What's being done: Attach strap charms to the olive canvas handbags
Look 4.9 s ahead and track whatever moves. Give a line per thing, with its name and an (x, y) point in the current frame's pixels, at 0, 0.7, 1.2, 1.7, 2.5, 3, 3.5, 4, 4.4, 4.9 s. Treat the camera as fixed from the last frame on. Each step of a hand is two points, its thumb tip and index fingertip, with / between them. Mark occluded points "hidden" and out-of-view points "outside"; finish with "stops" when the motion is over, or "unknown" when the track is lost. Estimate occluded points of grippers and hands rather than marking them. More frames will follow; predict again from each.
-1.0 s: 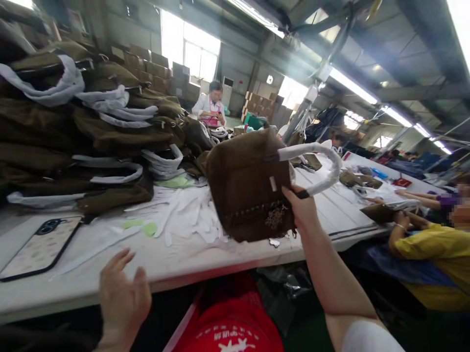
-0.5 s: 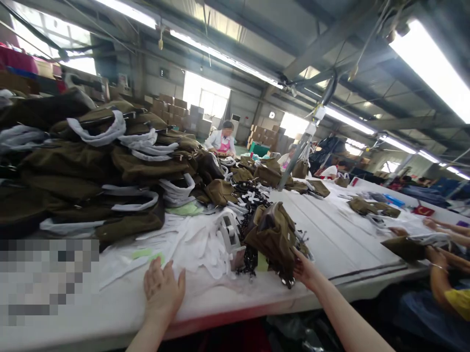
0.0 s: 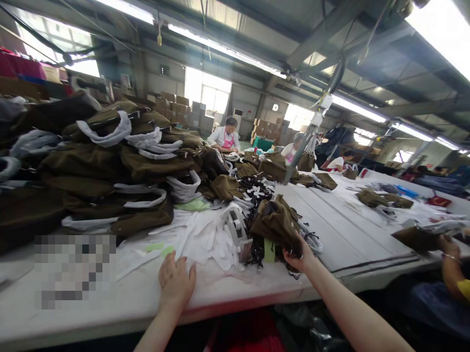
olive canvas handbag with white-wrapped handles: (278, 225) (311, 200) (288, 183) (269, 169) stops
olive canvas handbag with white-wrapped handles: (225, 188) (225, 188) (225, 188) (225, 188) (220, 185) (243, 161) (240, 207) outside (193, 330) outside
left hand: (191, 264)/(185, 259) (191, 266)/(187, 265) (190, 265)/(187, 264) (189, 268)/(187, 265) (191, 274)/(187, 263) (190, 271)/(188, 266) (179, 264)/(178, 258) (200, 333)/(204, 296) (153, 336)/(157, 313) outside/(176, 342)
right hand: (292, 232)/(290, 236) (330, 197)/(322, 198) unknown

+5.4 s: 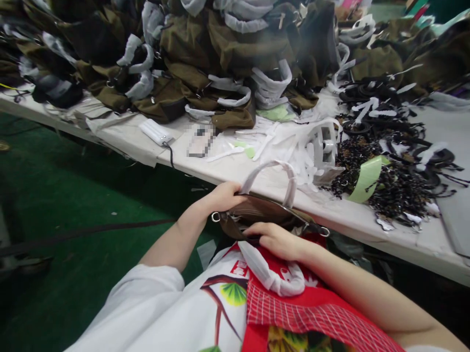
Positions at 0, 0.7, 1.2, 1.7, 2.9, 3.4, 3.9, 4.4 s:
olive canvas handbag with white-wrapped handles: (261, 217) (256, 224) (251, 224) (246, 217) (250, 219) (251, 227) (261, 229) (279, 223)
left hand: (246, 200)/(247, 201) (254, 201)/(255, 200) (248, 199)/(252, 199) (247, 193)/(251, 194) (252, 200)/(258, 199) (256, 204)/(259, 201) (263, 207)/(264, 204) (266, 213)/(264, 208)
right hand: (260, 239)/(242, 233) (255, 214)/(254, 219) (253, 216)/(250, 214) (241, 181)/(244, 184) (264, 161)/(258, 161) (261, 217)/(262, 220) (264, 217)/(260, 221) (262, 213)/(263, 224)

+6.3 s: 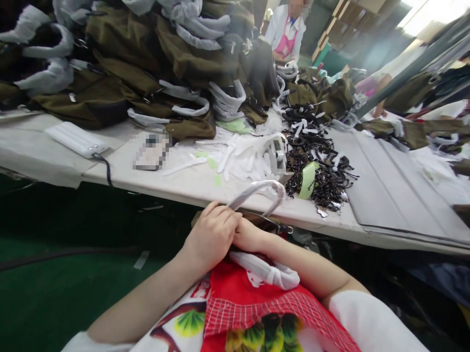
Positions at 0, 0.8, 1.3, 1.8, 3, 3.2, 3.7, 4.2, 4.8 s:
olive canvas handbag with white-wrapped handles: (246, 235) (246, 240) (247, 228) (244, 231) (236, 232) (238, 232) (227, 232) stops
left hand: (234, 226)/(242, 220) (228, 222)/(229, 229) (235, 205)/(230, 210) (238, 205)/(239, 207) (242, 215)/(241, 217) (236, 215)/(236, 215) (224, 206)/(230, 212) stops

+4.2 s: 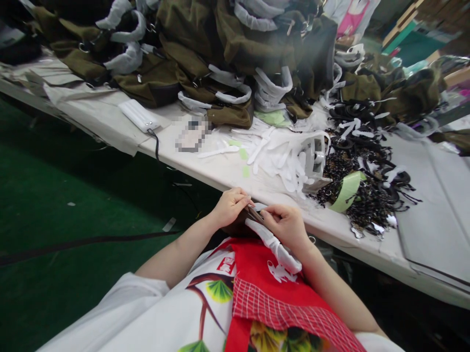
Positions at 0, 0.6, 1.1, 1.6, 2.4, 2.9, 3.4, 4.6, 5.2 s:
olive canvas handbag with white-wrapped handles: (248, 223) (247, 224) (241, 223) (244, 223) (271, 232) (287, 227) (300, 222) (248, 224) (245, 223)
coiled black strap: hidden hidden hidden hidden hidden hidden (392, 140) (278, 170) (282, 172)
left hand: (251, 197)/(255, 206) (250, 197)/(254, 207) (249, 203)/(250, 206) (245, 193)/(242, 200) (302, 172)/(297, 167) (371, 149)/(365, 143) (377, 143)/(373, 140) (248, 197)/(235, 205) (242, 190)/(246, 193)
right hand: (263, 213)/(261, 218) (261, 212)/(259, 217) (255, 207)/(255, 215) (258, 202)/(253, 205) (280, 207)/(271, 214) unknown

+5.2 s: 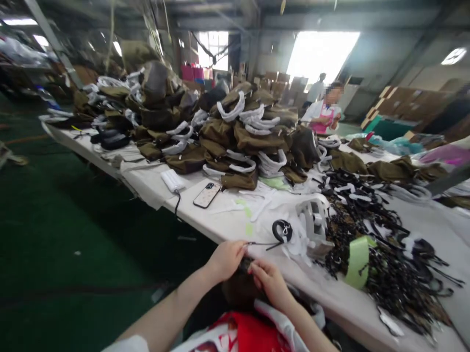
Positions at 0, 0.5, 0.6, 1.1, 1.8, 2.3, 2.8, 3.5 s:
olive canvas handbag with white-wrapped handles: (246, 288) (249, 284) (248, 284) (246, 284) (251, 290) (252, 291) (256, 291) (261, 291)
left hand: (245, 248)/(249, 251) (248, 245)/(253, 251) (247, 245)/(251, 254) (245, 247)/(252, 251) (254, 257)/(255, 261) (262, 254)/(258, 260) (263, 267)/(263, 272) (264, 267)/(262, 275)
right hand: (252, 262)/(251, 273) (255, 263)/(253, 275) (255, 262)/(253, 274) (253, 266)/(252, 277) (253, 263)/(252, 272) (265, 268)/(267, 268) (267, 271)/(267, 271) (266, 273)/(262, 274)

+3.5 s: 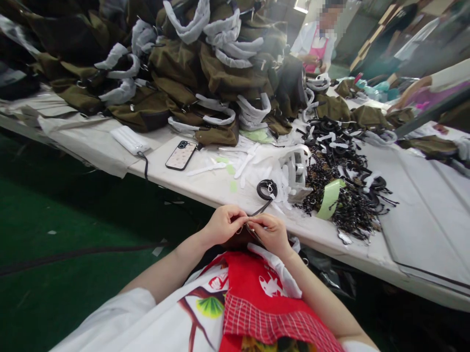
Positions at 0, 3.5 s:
left hand: (248, 218)/(246, 225) (270, 217)/(263, 198)
right hand: (250, 223)/(247, 225) (275, 255)/(272, 258)

